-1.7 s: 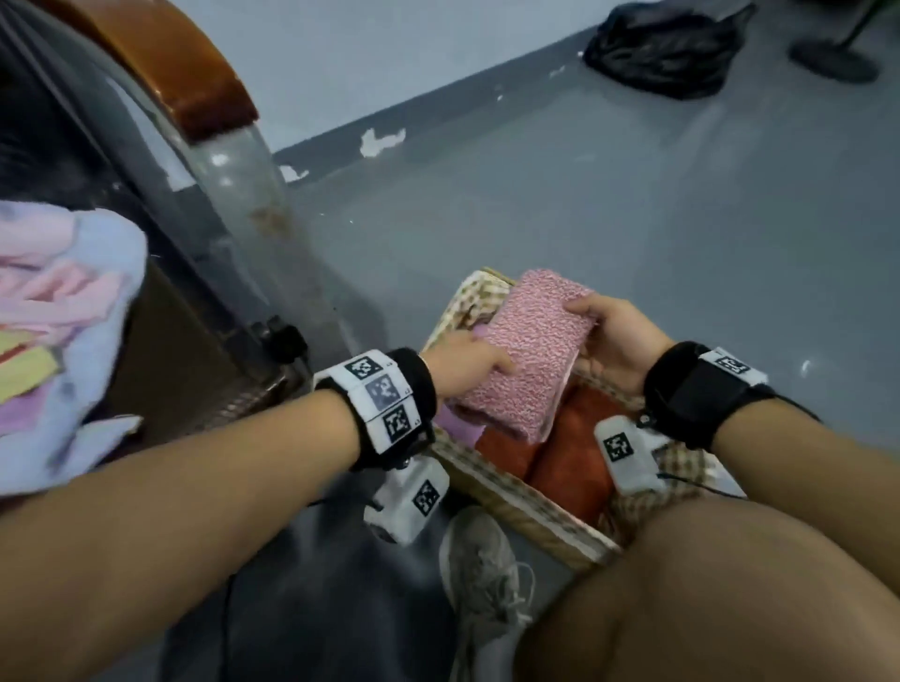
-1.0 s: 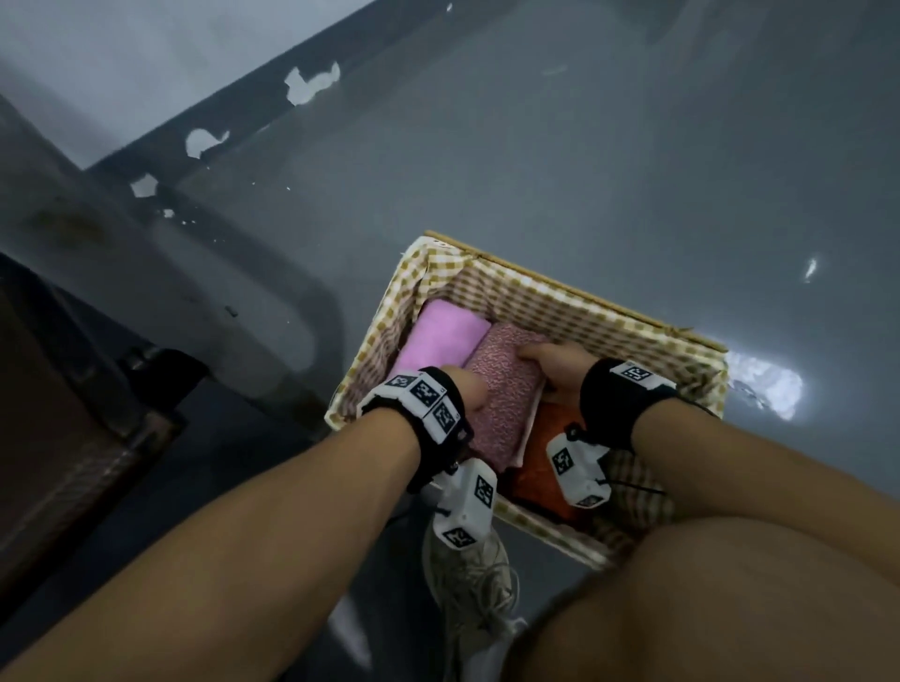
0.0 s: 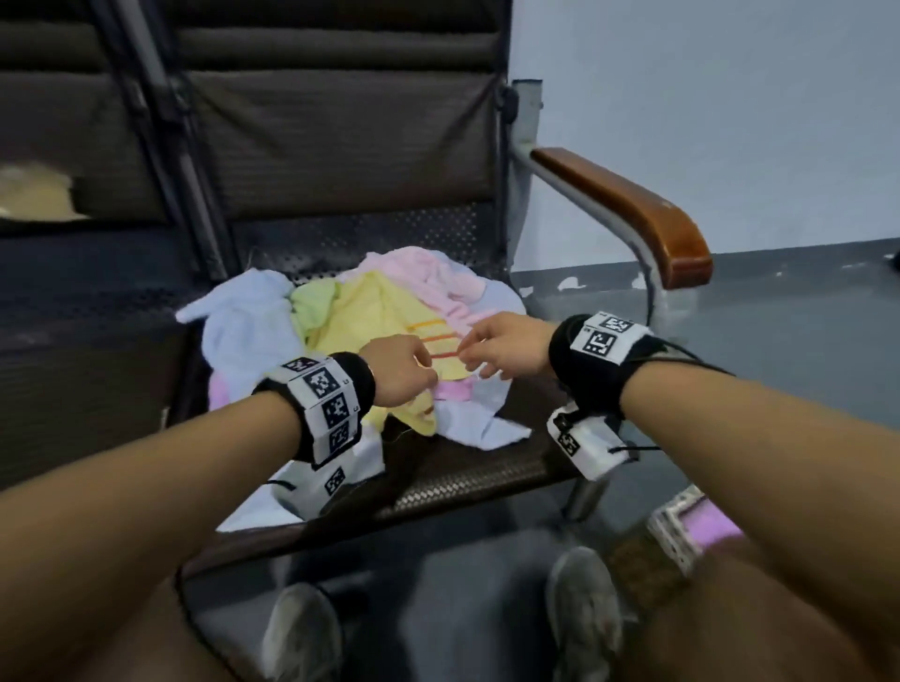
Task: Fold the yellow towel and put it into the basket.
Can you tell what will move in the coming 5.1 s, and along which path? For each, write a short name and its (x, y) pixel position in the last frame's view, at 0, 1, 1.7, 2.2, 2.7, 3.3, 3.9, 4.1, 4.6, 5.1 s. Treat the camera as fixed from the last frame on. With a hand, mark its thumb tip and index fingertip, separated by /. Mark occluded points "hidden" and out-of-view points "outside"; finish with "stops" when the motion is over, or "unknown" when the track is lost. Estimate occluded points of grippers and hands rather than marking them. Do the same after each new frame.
yellow striped towel: (377, 321) (401, 337) (455, 336) (441, 327) (438, 336) (446, 348) (428, 363) (424, 367) (426, 347) (434, 335)
left hand: (435, 375)/(429, 365) (379, 359)/(370, 344) (449, 327)/(432, 332) (396, 278)/(418, 267) (446, 266)/(458, 258) (381, 267)/(405, 248) (347, 302)/(362, 288) (326, 308)/(349, 294) (326, 313)/(347, 296) (348, 288)/(346, 296)
right hand: (459, 356)/(458, 361) (425, 282)/(423, 310) (503, 279)/(502, 291) (482, 291)/(486, 296) (435, 321)/(467, 352) (470, 301)/(493, 308) (494, 363)/(534, 351) (500, 372)/(538, 365) (511, 340)/(535, 349) (560, 316)/(539, 323)

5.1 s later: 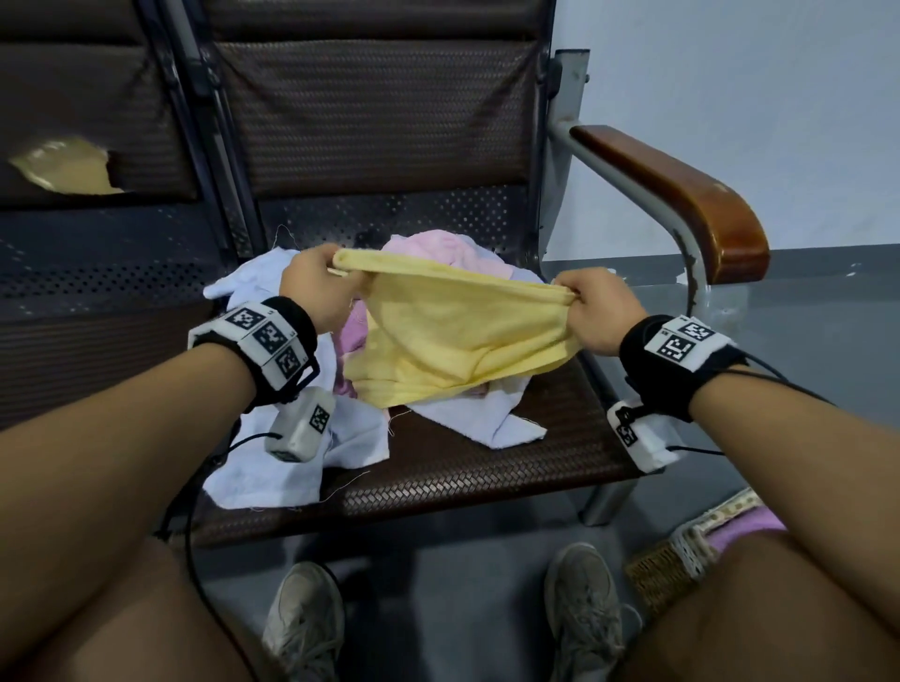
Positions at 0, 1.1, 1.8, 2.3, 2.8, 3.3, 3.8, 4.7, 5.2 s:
yellow striped towel: (453, 323) (478, 287) (493, 269) (463, 209) (454, 381) (447, 347) (449, 342) (466, 364) (505, 362)
left hand: (362, 269)/(359, 278) (525, 107)/(523, 158) (447, 103)/(452, 105) (408, 219)/(411, 204) (406, 393)/(410, 393) (402, 308)/(387, 303) (417, 401)/(424, 355) (432, 342)/(417, 367) (504, 303)/(488, 292)
right hand: (587, 310)/(563, 316) (490, 72)/(480, 132) (539, 120)/(549, 119) (518, 182)/(503, 188) (503, 372)/(495, 372) (482, 297)/(490, 286) (490, 382)/(472, 358) (500, 350)/(515, 364) (482, 327)/(487, 306)

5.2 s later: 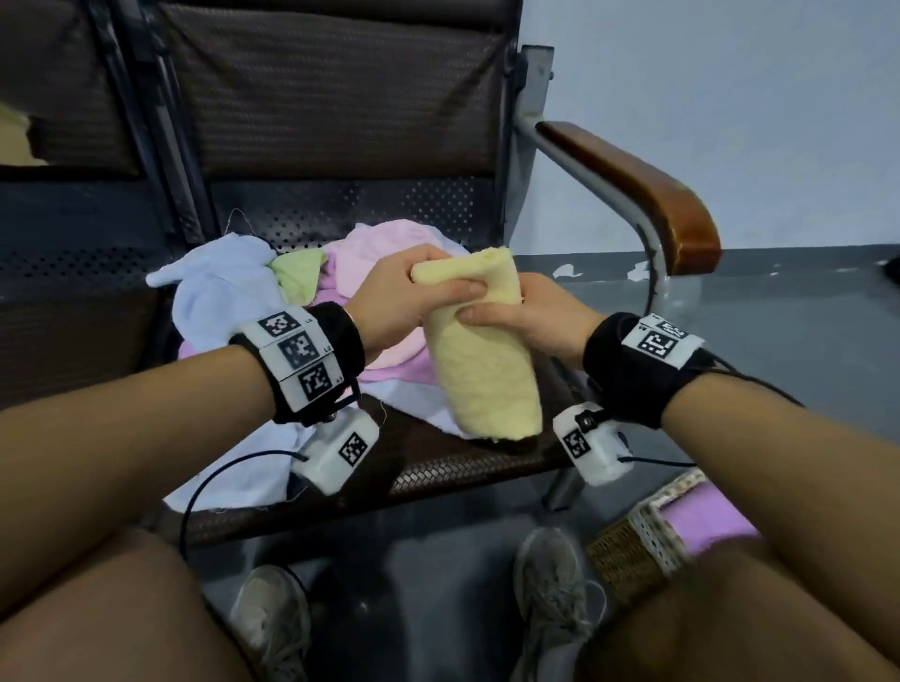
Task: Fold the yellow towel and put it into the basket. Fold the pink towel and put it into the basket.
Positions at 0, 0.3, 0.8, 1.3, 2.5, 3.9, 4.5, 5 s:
yellow striped towel: (481, 349) (576, 345) (892, 577) outside hidden hidden hidden hidden
light pink towel: (382, 253) (382, 253) (382, 253) (382, 253) (382, 253) (381, 315) (404, 314) (402, 330)
left hand: (481, 290)/(464, 280) (588, 364)/(557, 329) (870, 580)/(857, 571) (809, 672)/(780, 654) (447, 362)/(446, 364) (349, 310)/(344, 299) (399, 267)/(409, 299) (357, 261)/(344, 279)
right hand: (459, 314)/(462, 293) (607, 288)/(588, 290) outside (863, 667)/(858, 674) (470, 334)/(469, 342) (443, 290)/(459, 308) (426, 334)/(429, 330) (463, 277)/(477, 274)

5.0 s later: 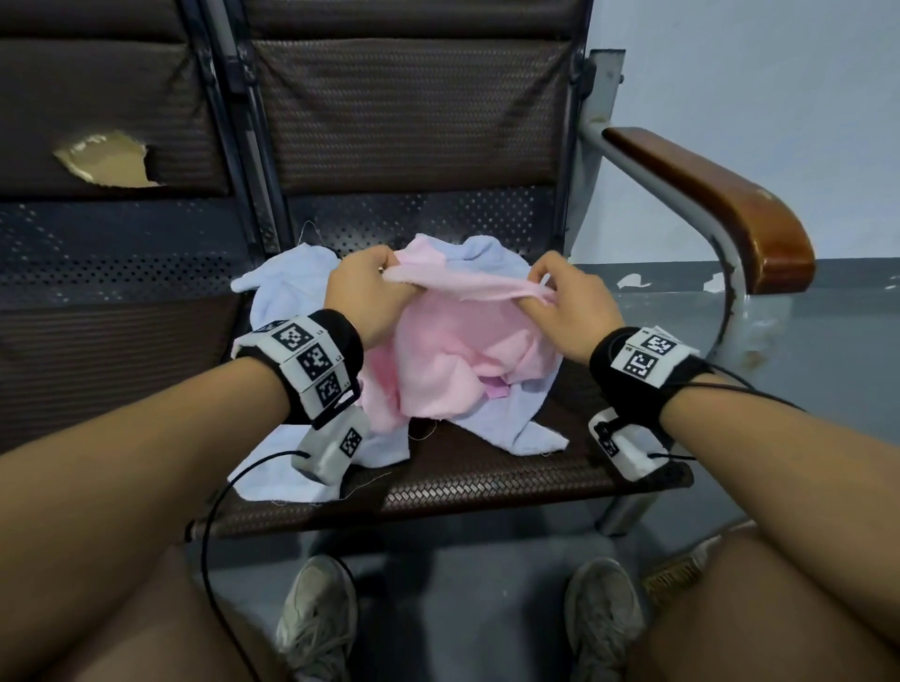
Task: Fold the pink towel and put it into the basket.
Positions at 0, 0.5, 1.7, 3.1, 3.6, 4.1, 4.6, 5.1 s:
light pink towel: (457, 337) (468, 331) (469, 322) (456, 340) (466, 308) (474, 230) (476, 254) (488, 303)
left hand: (413, 274)/(400, 291) (427, 276)/(439, 260) (360, 266)/(381, 251) (335, 292)/(352, 282) (342, 206)/(338, 221) (260, 61)/(276, 95) (344, 73)/(375, 110) (450, 143)/(482, 137)
right hand: (517, 291)/(533, 288) (565, 280)/(557, 303) (535, 267)/(548, 303) (557, 302)/(549, 319) (584, 238)/(601, 267) (656, 92)/(668, 152) (596, 92)/(585, 126) (536, 164)/(505, 169)

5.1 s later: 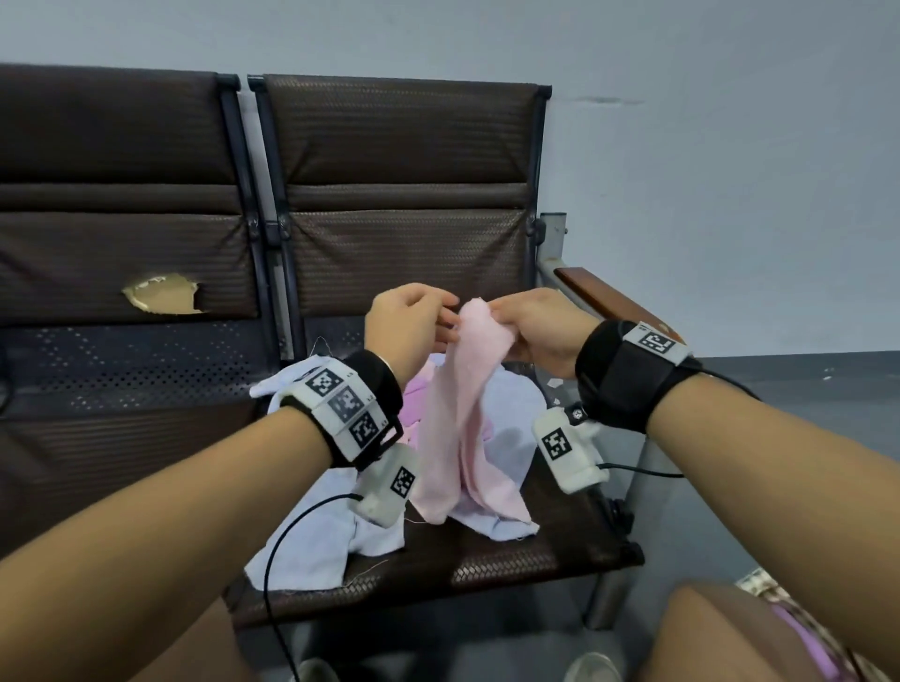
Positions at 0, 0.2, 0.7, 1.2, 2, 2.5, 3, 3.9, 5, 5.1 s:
light pink towel: (464, 415) (474, 407) (474, 379) (467, 374) (473, 463) (470, 466) (472, 461) (494, 439) (813, 649) (795, 658)
left hand: (435, 311)/(455, 306) (440, 347)/(455, 317) (443, 272)/(437, 282) (415, 378)/(415, 372) (423, 421)/(424, 424) (456, 524)/(459, 475) (433, 447)/(426, 448) (479, 415)/(461, 404) (782, 633)/(769, 629) (772, 639)/(747, 632)
right hand: (493, 321)/(472, 324) (479, 317)/(457, 316) (526, 293)/(539, 294) (506, 355)/(509, 369) (519, 430)/(523, 441) (494, 513)/(483, 473) (504, 439)/(506, 442) (505, 442)/(507, 407) (852, 632)/(838, 626) (830, 644)/(813, 640)

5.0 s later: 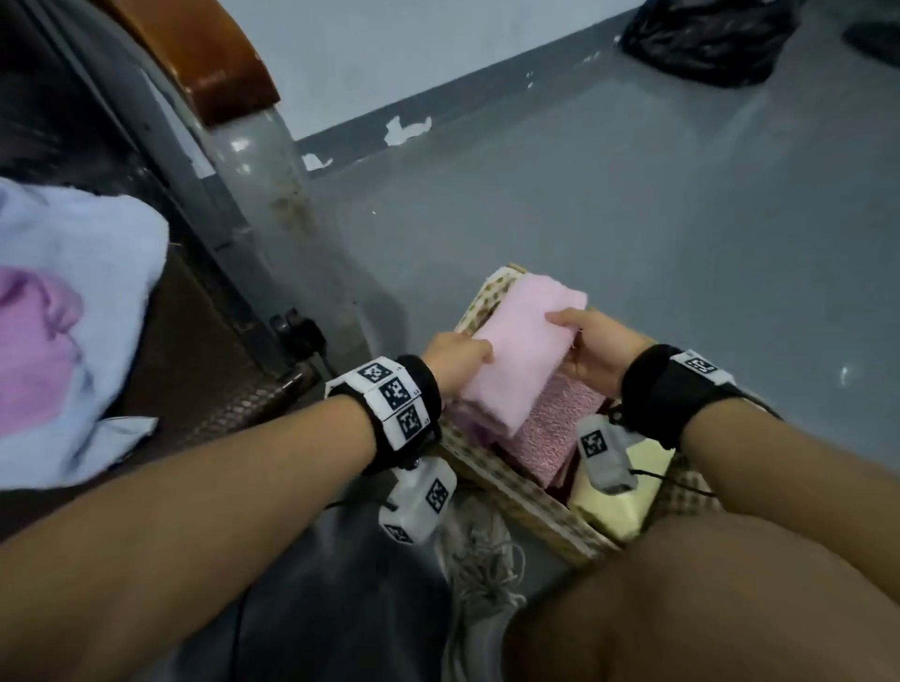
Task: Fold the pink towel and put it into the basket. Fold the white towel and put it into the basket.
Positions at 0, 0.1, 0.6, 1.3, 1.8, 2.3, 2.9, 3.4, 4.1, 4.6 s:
light pink towel: (520, 352) (515, 364) (505, 378) (396, 414) (396, 414) (396, 414) hidden hidden hidden hidden
bluish white towel: (98, 316) (98, 316) (98, 316) (98, 316) (98, 316) outside outside outside outside (5, 326)
left hand: (492, 356)/(485, 356) (492, 362)/(478, 364) (496, 371)/(480, 376) (73, 329)/(91, 347) (76, 436)/(65, 417) outside outside outside outside outside
right hand: (545, 319)/(538, 318) (536, 336)/(528, 338) (506, 339)/(531, 343) (65, 320)/(112, 328) (107, 379)/(106, 373) outside outside outside outside outside

